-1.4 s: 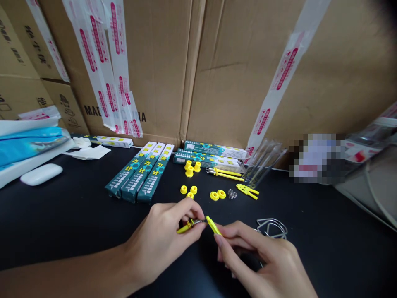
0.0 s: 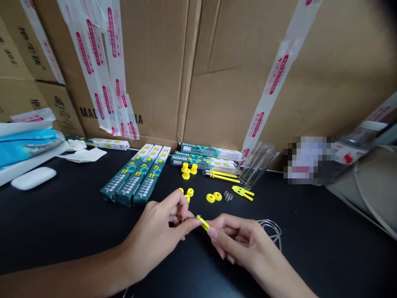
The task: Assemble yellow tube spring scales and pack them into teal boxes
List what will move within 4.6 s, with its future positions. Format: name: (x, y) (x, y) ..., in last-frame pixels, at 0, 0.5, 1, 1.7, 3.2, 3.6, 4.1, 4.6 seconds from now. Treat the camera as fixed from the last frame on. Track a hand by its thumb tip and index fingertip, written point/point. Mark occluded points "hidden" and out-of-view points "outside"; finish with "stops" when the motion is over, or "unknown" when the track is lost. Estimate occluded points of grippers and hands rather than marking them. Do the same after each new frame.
yellow plunger rod with spring and hook: (176, 234) (170, 241) (163, 250) (158, 253) (164, 250) (158, 262) (175, 250) (168, 252)
flat yellow spring connector: (204, 223) (204, 228) (203, 227) (204, 224) (220, 222) (215, 223) (214, 226) (212, 223)
left hand: (199, 219)/(181, 217) (202, 217)/(182, 208) (208, 218)/(180, 214) (209, 222)/(182, 217) (211, 230)/(203, 227) (213, 238)/(205, 244) (212, 234)/(205, 249) (211, 226)/(201, 241)
right hand: (204, 226)/(206, 246) (208, 234)/(208, 248) (220, 237)/(205, 242) (204, 225)/(210, 242) (216, 221)/(211, 217) (223, 219)/(211, 216) (218, 221)/(217, 221) (222, 215)/(214, 212)

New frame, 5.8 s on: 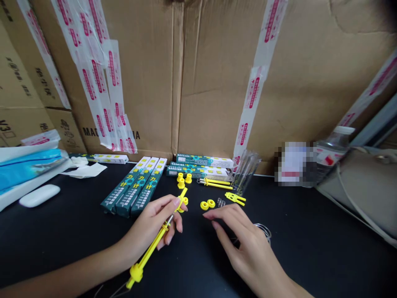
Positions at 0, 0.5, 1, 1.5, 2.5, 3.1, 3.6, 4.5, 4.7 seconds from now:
yellow plunger rod with spring and hook: (152, 248) (153, 245) (154, 246) (150, 257) (171, 274) (170, 269) (171, 270) (205, 282) (200, 270)
flat yellow spring connector: (181, 198) (185, 207) (184, 215) (187, 222) (194, 230) (194, 230) (192, 227) (197, 230) (191, 216)
small metal spring: hidden hidden (221, 204) (200, 228) (200, 230) (199, 230) (197, 227) hidden hidden
clear plastic scale tube: hidden hidden hidden hidden hidden (251, 174) (236, 201) (222, 193) (202, 190)
left hand: (185, 196)/(183, 209) (189, 202)/(183, 216) (193, 208)/(187, 216) (197, 220)/(186, 223) (199, 232)/(204, 231) (198, 234)/(195, 237) (198, 231)/(196, 231) (201, 243)/(201, 230) (196, 228)/(194, 220)
right hand: (216, 222)/(205, 219) (225, 207)/(216, 199) (226, 203)/(222, 202) (197, 230)/(193, 227) (215, 220)/(221, 217) (240, 181)/(246, 186) (219, 212)/(213, 209) (201, 223)/(192, 214) (192, 245)/(194, 214)

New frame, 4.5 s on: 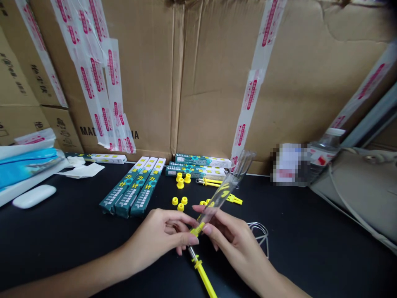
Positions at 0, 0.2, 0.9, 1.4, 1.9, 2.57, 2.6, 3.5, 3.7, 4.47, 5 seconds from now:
yellow plunger rod with spring and hook: (206, 280) (201, 268) (199, 240) (196, 229) (197, 221) (196, 207) (196, 207) (186, 222) (185, 222) (190, 233) (198, 234)
flat yellow spring connector: (198, 229) (192, 215) (183, 200) (170, 197) (161, 193) (156, 192) (156, 192) (157, 182) (153, 182) (182, 192) (209, 208)
clear plastic scale tube: (222, 193) (202, 190) (180, 182) (165, 189) (155, 185) (148, 187) (148, 187) (176, 205) (174, 206) (186, 213) (205, 217)
left hand: (202, 242)/(201, 229) (197, 227)/(194, 219) (191, 208)/(192, 214) (195, 213)/(193, 211) (187, 203)/(184, 200) (185, 200)/(181, 196) (184, 200)/(181, 196) (199, 238)/(201, 229) (198, 238)/(201, 231) (194, 240)/(201, 231) (202, 248)/(203, 235)
right hand: (202, 222)/(192, 213) (193, 244)/(194, 214) (202, 246)/(207, 263) (193, 244)/(196, 235) (198, 253)/(193, 232) (213, 221)/(207, 198) (214, 219)/(208, 197) (197, 235)/(194, 221) (194, 246)/(194, 222) (193, 255)/(193, 233) (193, 235)/(190, 232)

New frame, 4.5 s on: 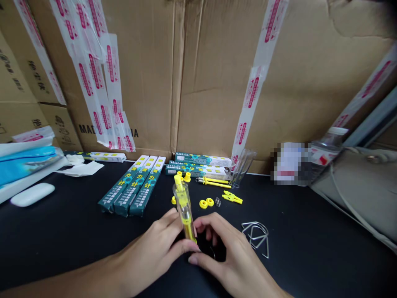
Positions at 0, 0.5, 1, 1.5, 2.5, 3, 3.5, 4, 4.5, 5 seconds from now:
yellow plunger rod with spring and hook: (189, 232) (197, 233) (197, 230) (196, 235) (166, 233) (172, 237) (170, 232) (171, 229) (167, 229) (163, 226)
flat yellow spring connector: (181, 191) (208, 207) (210, 199) (235, 200) (213, 220) (214, 226) (215, 224) (214, 222) (209, 221) (203, 217)
clear plastic scale tube: (185, 212) (204, 216) (205, 212) (211, 220) (184, 228) (189, 233) (188, 228) (187, 226) (183, 226) (178, 223)
left hand: (193, 239)/(200, 230) (201, 248)/(202, 234) (202, 244)/(205, 232) (199, 246)/(201, 248) (171, 194)/(190, 222) (191, 216)/(180, 236) (196, 232)/(193, 225) (195, 233)/(186, 231) (191, 230)/(178, 232) (184, 226)/(173, 229)
right hand: (192, 254)/(192, 232) (192, 235)/(189, 232) (194, 230)/(194, 234) (219, 202)/(220, 174) (208, 225)/(206, 214) (206, 233)/(204, 221) (207, 225)/(206, 221) (209, 231)/(209, 210) (229, 202)/(225, 194) (235, 198)/(226, 196)

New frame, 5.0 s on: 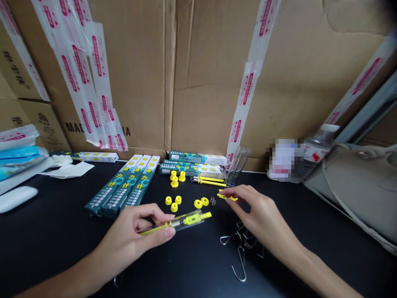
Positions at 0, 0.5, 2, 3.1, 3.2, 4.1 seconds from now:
yellow plunger rod with spring and hook: (154, 229) (152, 236) (154, 234) (152, 233) (152, 234) (151, 238)
flat yellow spring connector: (196, 219) (195, 228) (196, 225) (194, 221) (193, 222) (193, 228)
clear plastic scale tube: (170, 225) (169, 233) (171, 230) (169, 229) (170, 229) (171, 233)
tall yellow flanged end cap: (182, 176) (182, 176) (186, 175) (215, 217) (213, 217) (207, 224)
left hand: (176, 229)/(165, 232) (178, 236)/(164, 239) (178, 233)/(171, 234) (172, 238)/(170, 232) (172, 238)/(170, 232) (174, 240)/(173, 234)
right hand: (229, 197)/(221, 196) (225, 202)/(216, 201) (183, 173)/(184, 166) (213, 224)/(205, 214) (212, 223)/(204, 213) (205, 231)/(203, 218)

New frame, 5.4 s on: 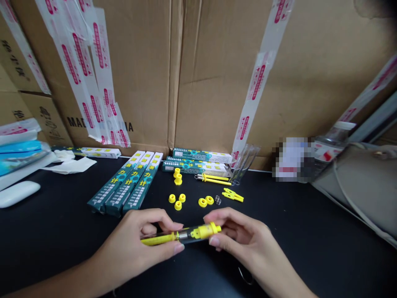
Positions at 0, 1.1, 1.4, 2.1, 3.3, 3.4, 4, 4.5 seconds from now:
yellow plunger rod with spring and hook: (158, 240) (156, 241) (156, 240) (159, 254) (129, 285) (129, 284) (125, 284) (119, 296)
flat yellow spring connector: (198, 233) (197, 233) (197, 232) (198, 223) (173, 214) (173, 214) (174, 217) (185, 228)
clear plastic scale tube: (177, 237) (176, 237) (176, 236) (177, 239) (159, 230) (159, 230) (160, 231) (171, 237)
tall yellow flanged end cap: (208, 231) (208, 229) (207, 229) (208, 214) (181, 201) (181, 203) (183, 205) (196, 218)
small yellow adjusting nut: (182, 198) (182, 198) (182, 198) (182, 198) hidden hidden (204, 205) (203, 209)
left hand: (181, 246)/(176, 241) (177, 244)/(174, 244) (177, 242)/(171, 240) (181, 245)/(191, 224) (185, 216)/(182, 194) (186, 216)/(183, 196) (188, 218)/(186, 197) (198, 231)/(189, 216)
right hand: (205, 238)/(204, 223) (208, 229)/(205, 222) (206, 241)/(209, 222) (209, 221)/(206, 202) (198, 201)/(189, 188) (194, 205)/(180, 195) (202, 205)/(199, 202) (206, 210)/(198, 203)

